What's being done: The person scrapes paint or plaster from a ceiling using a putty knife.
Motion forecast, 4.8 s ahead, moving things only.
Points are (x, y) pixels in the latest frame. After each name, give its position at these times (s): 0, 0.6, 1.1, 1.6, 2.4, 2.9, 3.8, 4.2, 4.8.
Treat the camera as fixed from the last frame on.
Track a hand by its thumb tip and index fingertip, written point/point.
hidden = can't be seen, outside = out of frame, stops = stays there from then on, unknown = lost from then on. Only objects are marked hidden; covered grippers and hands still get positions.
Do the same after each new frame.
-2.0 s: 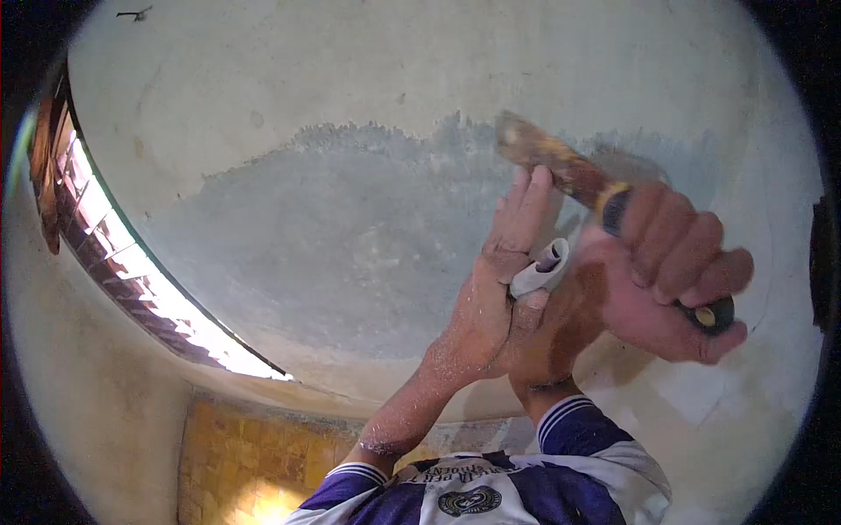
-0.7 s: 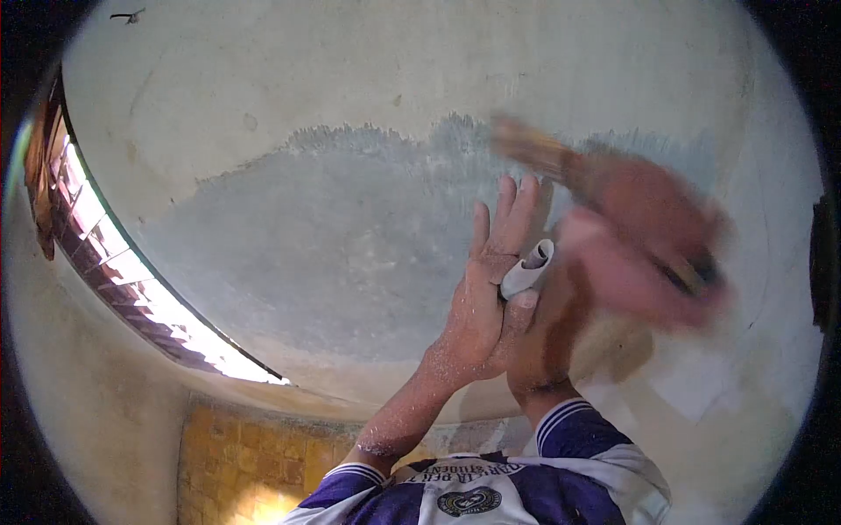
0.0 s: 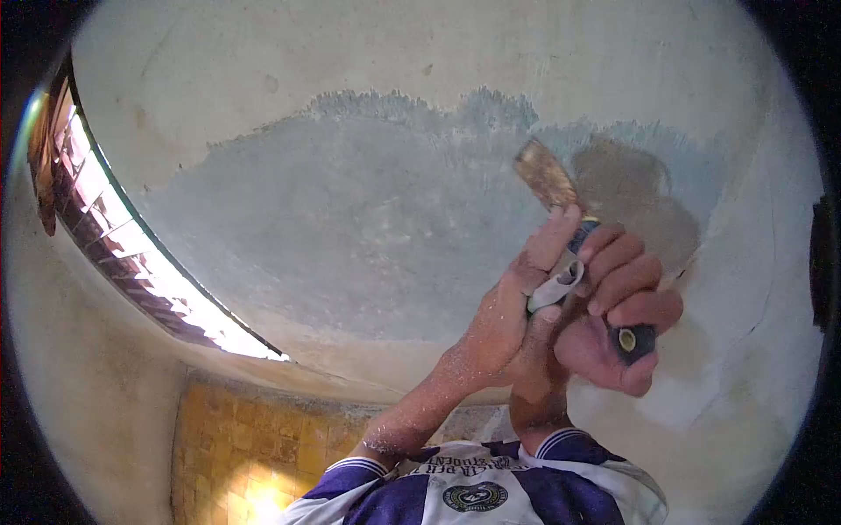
putty knife with black and yellow handle: (578, 223) (590, 239) (562, 253) (552, 244) (549, 226) (530, 205) (473, 226) (463, 238) (465, 218)
rolled white sandpaper: (556, 285) (558, 281) (550, 286) (540, 274) (544, 251) (520, 231) (459, 249) (459, 263) (458, 238)
left hand: (564, 309)/(558, 218) (565, 296)/(557, 258) (557, 292)/(548, 253) (546, 284)/(548, 240) (546, 271)/(542, 225) (523, 250)/(517, 197) (465, 270)/(455, 226) (463, 275)/(456, 237) (455, 252)/(454, 204)
right hand: (663, 381)/(622, 315) (638, 307)/(616, 262) (576, 299)/(576, 267) (569, 298)/(563, 274) (569, 287)/(560, 262) (548, 273)/(546, 250) (501, 277)/(498, 252) (491, 282)/(490, 262) (493, 277)/(485, 253)

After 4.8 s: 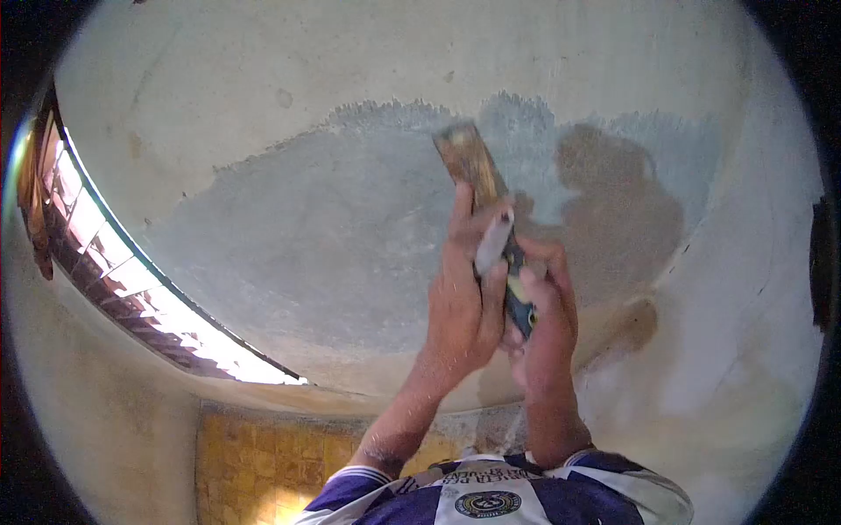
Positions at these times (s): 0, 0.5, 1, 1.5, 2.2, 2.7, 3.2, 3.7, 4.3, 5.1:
putty knife with black and yellow handle: (497, 220) (498, 236) (505, 251) (503, 252) (506, 250) (509, 247) (556, 248) (625, 227) (608, 216) (591, 208)
rolled white sandpaper: (494, 240) (494, 250) (502, 262) (500, 263) (504, 258) (508, 254) (546, 277) (601, 275) (592, 254) (583, 223)
left hand: (494, 254)/(485, 207) (500, 264)/(492, 217) (504, 277)/(499, 230) (499, 280)/(486, 222) (505, 277)/(500, 218) (510, 276)/(494, 215) (551, 291)/(548, 253) (614, 289)/(600, 245) (604, 264)/(590, 233) (593, 242)/(570, 206)
right hand: (530, 274)/(517, 252) (526, 277)/(512, 254) (534, 296)/(521, 276) (532, 288)/(518, 268) (533, 288)/(519, 268) (536, 280)/(520, 264) (583, 300)/(569, 283) (650, 292)/(650, 255) (629, 278)/(623, 225) (609, 264)/(604, 242)

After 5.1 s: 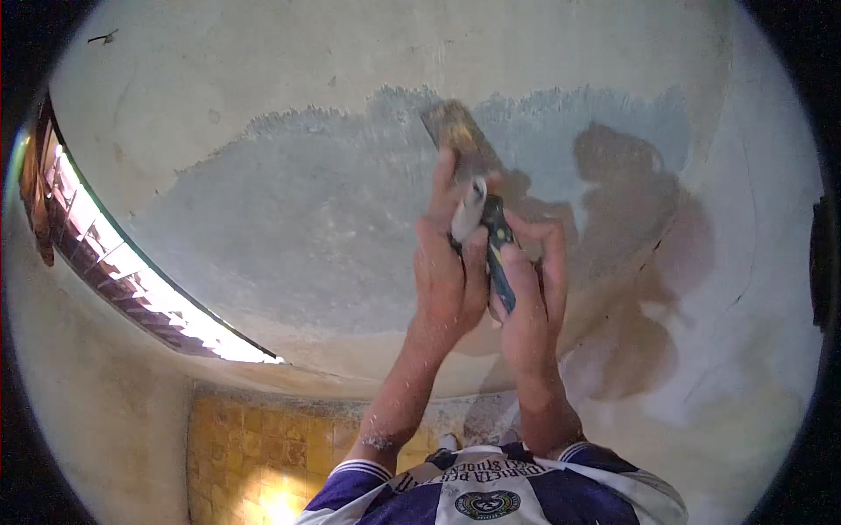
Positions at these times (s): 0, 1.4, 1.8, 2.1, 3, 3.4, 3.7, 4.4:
putty knife with black and yellow handle: (484, 194) (476, 190) (476, 216) (472, 182) (494, 195) (491, 195) (489, 179) (482, 205)
rolled white sandpaper: (469, 210) (464, 191) (466, 223) (464, 187) (487, 199) (479, 197) (476, 177) (466, 207)
left hand: (480, 230)/(457, 192) (465, 225)/(452, 184) (466, 230)/(452, 183) (464, 213)/(449, 171) (484, 223)/(467, 190) (484, 216)/(470, 184) (477, 210)/(459, 176) (468, 220)/(452, 183)
right hand: (506, 254)/(508, 231) (503, 247)/(503, 225) (500, 258)/(500, 236) (499, 237)/(500, 215) (520, 251)/(516, 230) (516, 249)/(509, 225) (513, 241)/(509, 219) (504, 258)/(498, 238)

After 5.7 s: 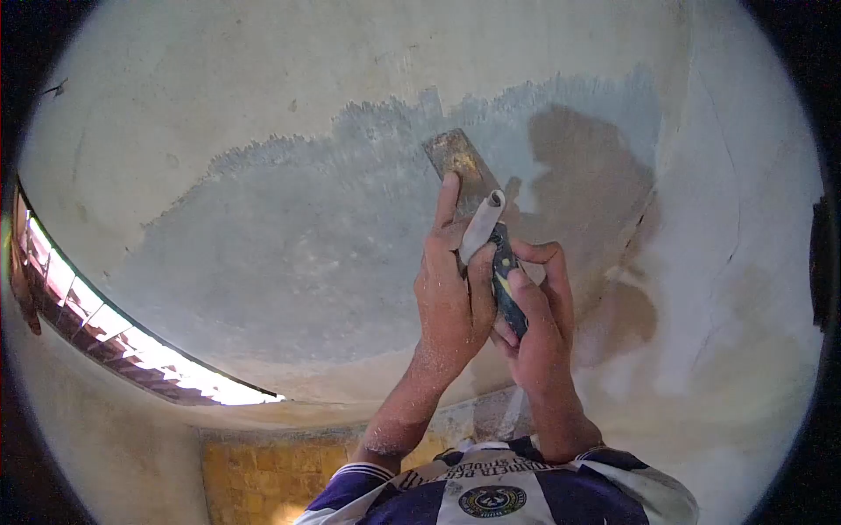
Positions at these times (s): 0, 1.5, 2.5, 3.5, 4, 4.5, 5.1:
putty knife with black and yellow handle: (490, 220) (488, 186) (486, 188) (479, 181) (487, 192) (489, 190) (498, 155)
rolled white sandpaper: (481, 227) (473, 178) (468, 174) (459, 170) (478, 176) (477, 169) (483, 134)
left hand: (484, 241)/(468, 212) (479, 212)/(454, 185) (478, 208)/(450, 178) (469, 194)/(453, 179) (482, 201)/(465, 181) (484, 197)/(455, 160) (490, 186)/(453, 133)
right hand: (518, 275)/(511, 255) (528, 234)/(517, 219) (519, 235)/(509, 215) (509, 232)/(504, 212) (519, 234)/(515, 220) (521, 235)/(513, 218) (533, 217)/(524, 200)

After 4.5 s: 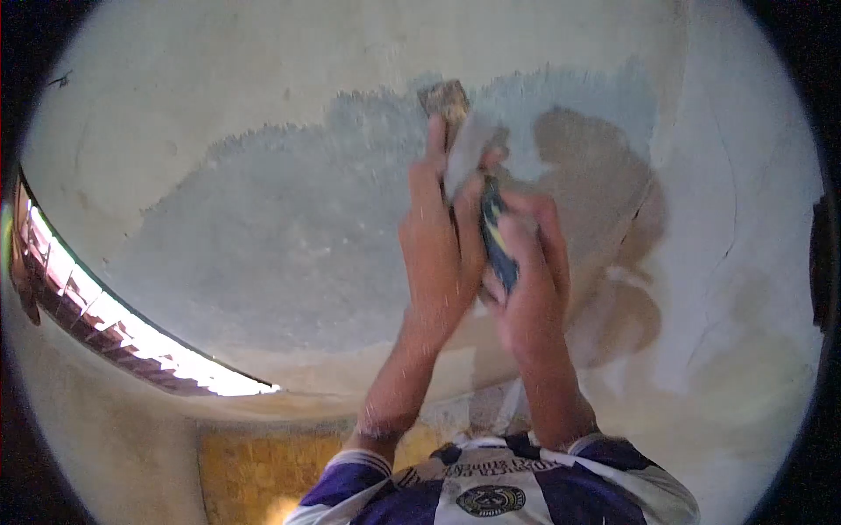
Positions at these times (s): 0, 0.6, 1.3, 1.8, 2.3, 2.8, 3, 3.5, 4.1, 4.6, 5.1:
putty knife with black and yellow handle: (478, 176) (486, 141) (582, 188) (599, 177) (603, 145) (611, 108) (589, 101) (595, 98) (613, 90) (554, 85) (607, 90)
rolled white sandpaper: (467, 155) (471, 121) (557, 208) (579, 207) (569, 191) (573, 201) (595, 196) (599, 171) (605, 163) (589, 170) (583, 170)
left hand: (473, 182)/(445, 147) (478, 171)/(442, 119) (566, 220)/(551, 200) (588, 214)/(576, 202) (573, 204)/(563, 180) (602, 209)/(570, 170) (619, 207)/(596, 175) (616, 172)/(595, 155) (630, 165)/(600, 124) (606, 164)/(581, 149) (603, 176)/(580, 133)
right hand: (510, 221)/(503, 205) (520, 202)/(512, 186) (626, 258)/(618, 219) (659, 212)/(645, 200) (729, 207)/(685, 213) (762, 159)/(725, 180) (742, 160)/(701, 180) (737, 161)/(703, 170) (752, 184)/(720, 170) (726, 144)/(685, 140) (745, 153)/(710, 166)

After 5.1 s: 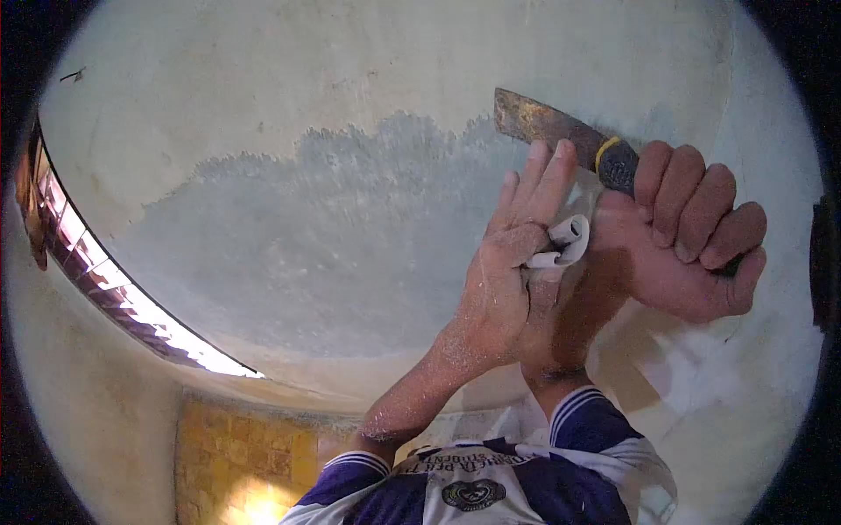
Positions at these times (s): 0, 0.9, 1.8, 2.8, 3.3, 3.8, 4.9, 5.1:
putty knife with black and yellow handle: (602, 155) (671, 202) (606, 159) (604, 139) (629, 165) (666, 182) (583, 153) (662, 187)
rolled white sandpaper: (560, 244) (570, 243) (554, 222) (581, 213) (551, 206) (578, 218) (566, 217) (566, 220)
left hand: (575, 260)/(572, 196) (590, 261)/(575, 163) (556, 246)/(537, 171) (577, 243)/(561, 164) (555, 214)/(519, 131) (570, 250)/(551, 156) (564, 248)/(548, 158) (561, 247)/(542, 157)
right hand: (762, 267)/(713, 272) (767, 273)/(722, 279) (775, 253)/(723, 254) (785, 223)/(734, 225) (715, 169)/(680, 191) (784, 265)/(729, 263) (768, 250)/(711, 250) (786, 287)/(740, 285)

